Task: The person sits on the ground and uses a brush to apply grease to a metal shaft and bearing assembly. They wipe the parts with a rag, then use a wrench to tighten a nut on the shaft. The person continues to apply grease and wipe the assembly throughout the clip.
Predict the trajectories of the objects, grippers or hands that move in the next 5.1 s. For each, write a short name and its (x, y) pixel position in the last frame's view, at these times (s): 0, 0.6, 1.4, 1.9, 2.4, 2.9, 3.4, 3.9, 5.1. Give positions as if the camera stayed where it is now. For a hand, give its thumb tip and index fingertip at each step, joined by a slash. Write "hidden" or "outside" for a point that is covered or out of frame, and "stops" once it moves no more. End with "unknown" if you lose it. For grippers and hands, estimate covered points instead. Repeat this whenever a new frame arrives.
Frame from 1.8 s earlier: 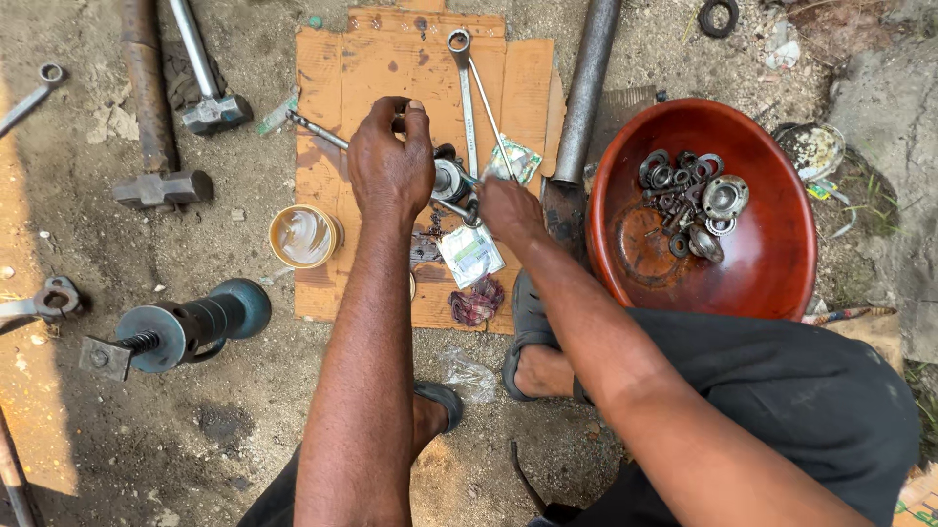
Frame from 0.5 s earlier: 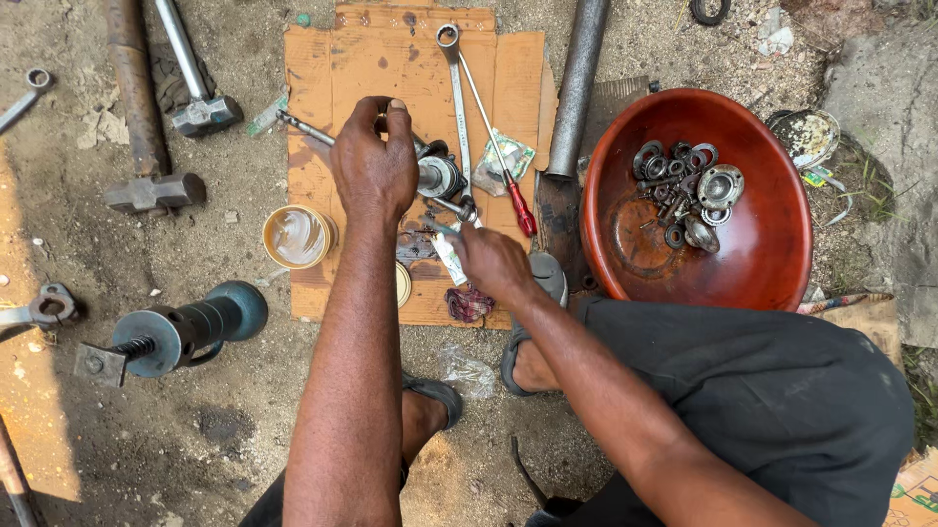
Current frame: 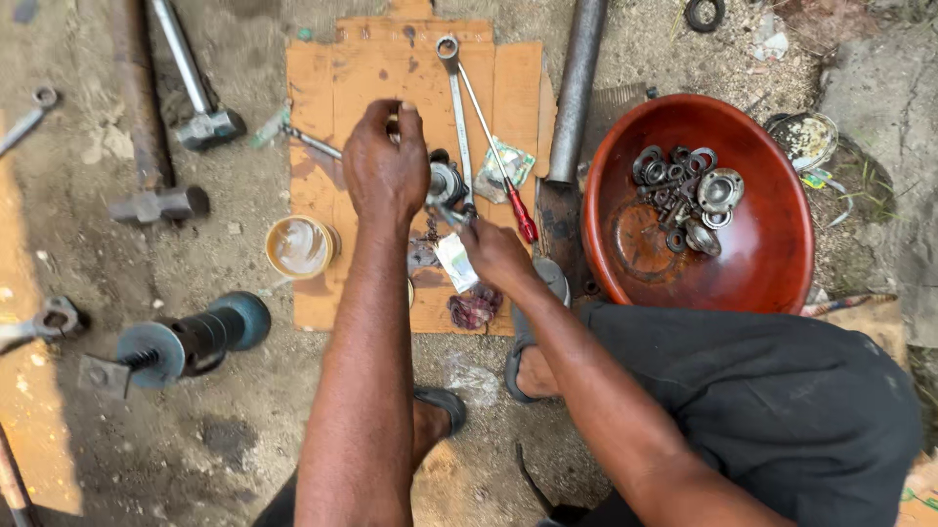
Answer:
metal steering shaft with bearing and stub axle: (437, 179) (441, 183) (441, 185) (442, 192) (442, 193) (442, 193) (441, 197) (439, 199) (440, 178)
blue-gray steel chisel: (454, 218) (485, 208) (448, 107) (440, 97) (467, 125) (461, 142) (464, 142) (460, 194) hidden
left hand: (407, 99)/(398, 104) (412, 95)/(405, 102) (404, 90)/(371, 66) (407, 83)/(375, 71) (410, 80)/(386, 82) (409, 80)/(391, 80) (408, 81)/(397, 85) (418, 81)/(402, 85) (418, 88)/(408, 89)
right hand: (459, 220)/(469, 227) (487, 205)/(472, 215) (441, 105)/(447, 77) (435, 106)/(426, 81) (468, 120)/(474, 98) (462, 138)/(469, 117) (462, 119)/(474, 107) (442, 193)/(451, 180) (385, 241)/(393, 221)

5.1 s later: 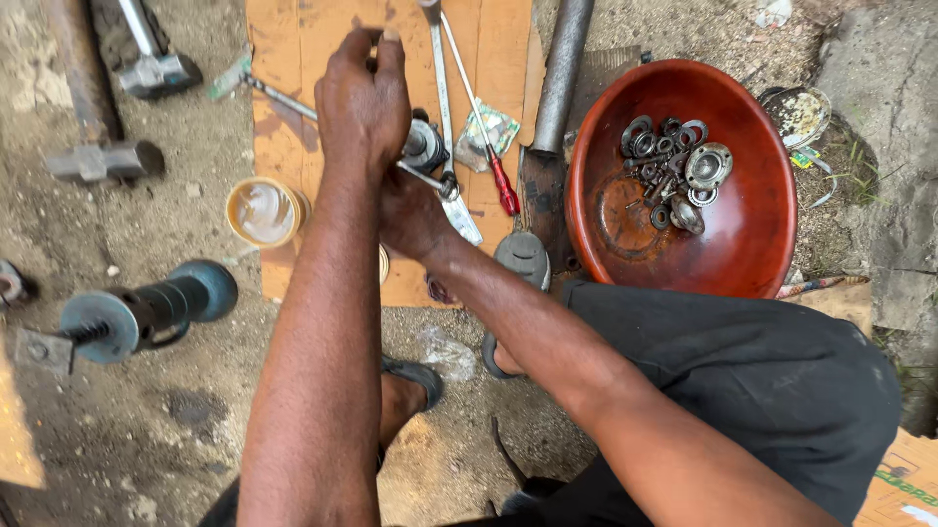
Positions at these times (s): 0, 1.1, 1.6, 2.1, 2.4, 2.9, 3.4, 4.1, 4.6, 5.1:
blue-gray steel chisel: hidden (446, 104) (443, 106) (433, 78) (435, 88) (440, 119) (430, 102) (447, 150) (455, 144) (464, 136)
right hand: (355, 210)/(364, 188) (448, 83)/(457, 69) (446, 90)/(456, 79) (424, 61)/(436, 48) (427, 62)/(432, 50) (439, 91)/(450, 80) (423, 80)/(434, 68) (434, 146)/(443, 135) (344, 202)/(350, 172) (465, 125)/(473, 117)

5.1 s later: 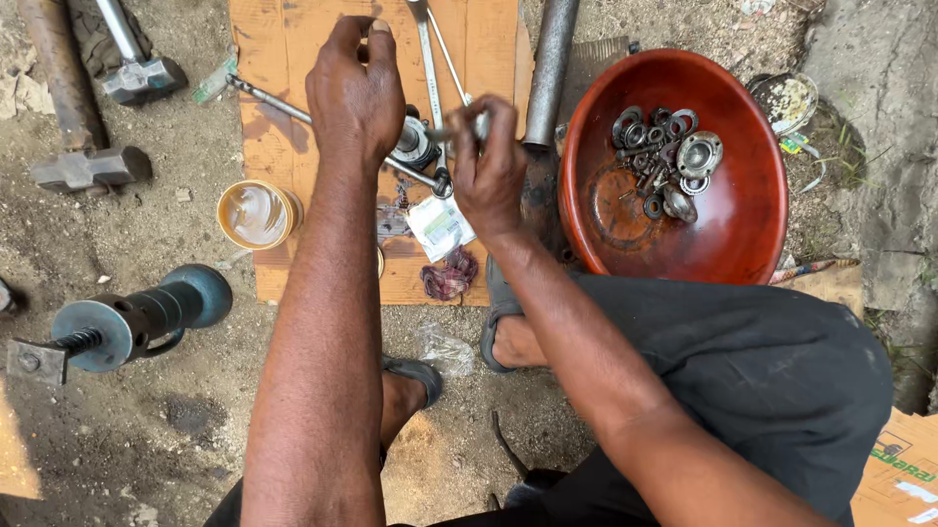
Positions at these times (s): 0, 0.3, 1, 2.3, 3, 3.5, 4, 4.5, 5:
metal steering shaft with bearing and stub axle: (409, 139) (407, 139) (408, 138) (353, 194) stops
blue-gray steel chisel: (456, 132) (441, 108) (459, 155) (411, 166) (372, 187) (398, 175) (398, 204) (424, 154) (400, 201)
left hand: (379, 25)/(372, 24) (374, 28)/(368, 29) (372, 36)/(366, 35) (276, 175)/(288, 160) (277, 178)/(290, 163) (282, 169)/(295, 158) (290, 163)/(303, 154) stops
right hand: (456, 120)/(464, 112) (428, 114)/(439, 99) (456, 151)/(462, 147) (427, 187)/(438, 190) (395, 200)/(409, 194) (406, 209)/(422, 212) (404, 226)/(421, 216) (423, 176)/(434, 192) (398, 228)/(417, 217)

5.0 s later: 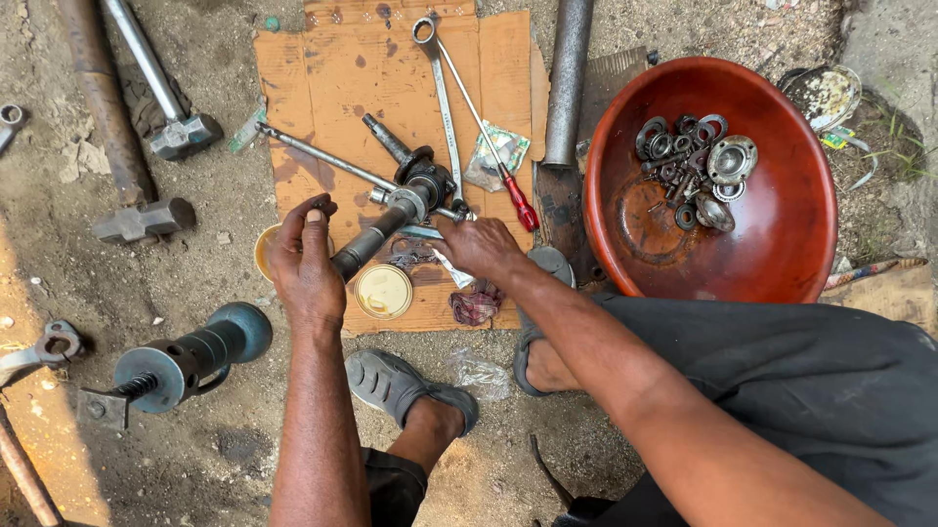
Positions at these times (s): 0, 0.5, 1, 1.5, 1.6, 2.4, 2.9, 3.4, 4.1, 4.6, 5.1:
blue-gray steel chisel: (424, 231) (438, 182) (424, 234) (422, 202) (424, 198) (438, 249) (393, 187) (436, 190) (434, 217) (399, 177) (470, 189)
left hand: (313, 211)/(326, 198) (313, 217)/(324, 203) (314, 210)/(326, 198) (317, 210)/(330, 198) (316, 208)/(329, 197) (320, 210)/(328, 195) (330, 203)/(295, 174) (334, 206)/(308, 178) (333, 199)/(312, 176) (330, 203)/(293, 175) (326, 202)/(301, 178)
right hand: (423, 258)/(441, 246) (448, 208)/(458, 223) (427, 257)/(435, 242) (425, 227)/(443, 235) (430, 224)/(445, 236) (438, 261)/(455, 258) (390, 187)/(426, 172) (461, 196)/(487, 174) (449, 224)/(466, 195) (419, 184)/(446, 171) (483, 201)/(511, 177)

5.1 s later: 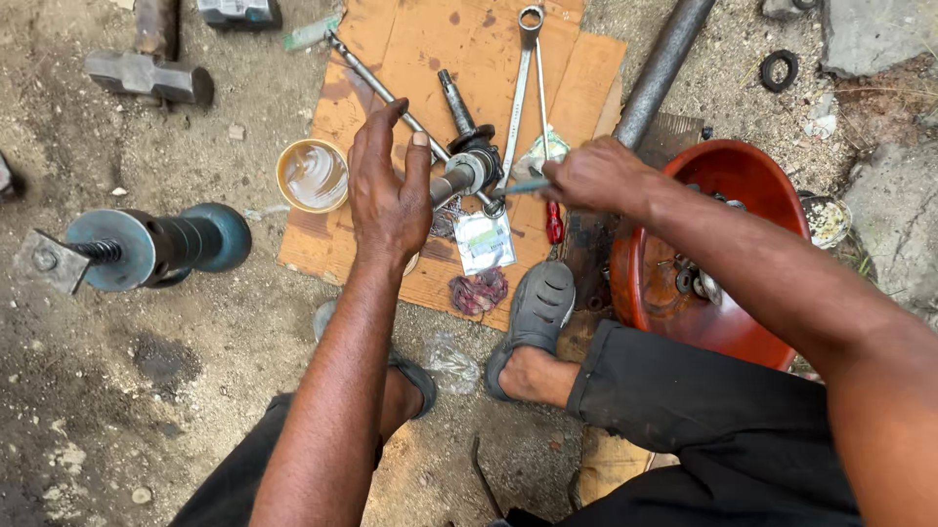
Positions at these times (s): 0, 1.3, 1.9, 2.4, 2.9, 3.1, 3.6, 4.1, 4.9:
metal steering shaft with bearing and stub axle: (444, 186) (452, 186) (453, 185) (446, 185) (452, 179) (456, 176) (446, 179) (418, 191) (438, 177)
blue-gray steel chisel: (525, 186) (488, 146) (494, 188) (478, 161) (519, 178) (517, 220) (523, 192) (504, 219) (474, 212)
left hand: (422, 138)/(401, 104) (429, 138)/(406, 99) (433, 137)/(413, 104) (422, 134)/(392, 93) (429, 120)/(407, 89) (431, 119)/(410, 88) (418, 121)/(403, 96) (354, 139)/(364, 123) (388, 109)/(397, 101)
right hand: (535, 201)/(565, 189) (501, 161)/(527, 159) (504, 209)/(532, 194) (498, 178)/(521, 171) (513, 193)/(516, 217) (510, 230)/(508, 247) (504, 209)/(509, 210) (491, 233)/(498, 240) (494, 226)/(507, 221)

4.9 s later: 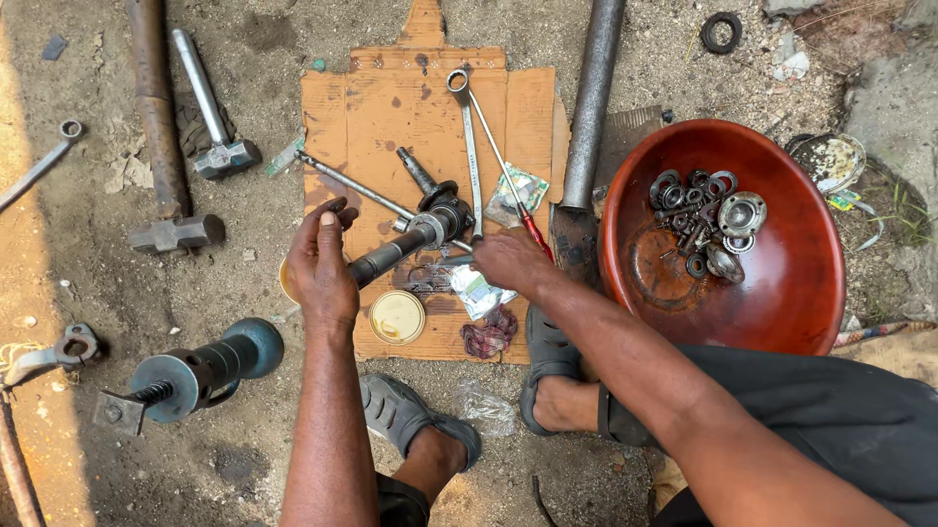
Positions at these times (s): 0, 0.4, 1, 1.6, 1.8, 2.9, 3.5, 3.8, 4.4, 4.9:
metal steering shaft with bearing and stub axle: (391, 252) (387, 255) (387, 254) (392, 246) (402, 237) (462, 216) (453, 222) (444, 226) stops
blue-gray steel chisel: (457, 261) (442, 207) (423, 283) (443, 184) (438, 201) (467, 232) (478, 175) (476, 219) (480, 268) (469, 204)
left hand: (326, 214)/(338, 201) (329, 216)/(340, 205) (335, 212)/(343, 200) (343, 197)/(347, 187) (353, 177)/(357, 170) (451, 104)/(441, 106) (430, 122)/(423, 127) (418, 127)/(415, 131) (418, 130)/(415, 138) (412, 136)/(409, 140)
right hand: (478, 268)/(491, 259) (453, 231)/(469, 237) (455, 281)/(471, 270) (453, 220)/(474, 227) (452, 224)/(472, 232) (462, 238)/(476, 231) (486, 200)/(496, 218) (481, 232)/(494, 249) (479, 271)/(501, 283) (468, 217)/(487, 220)

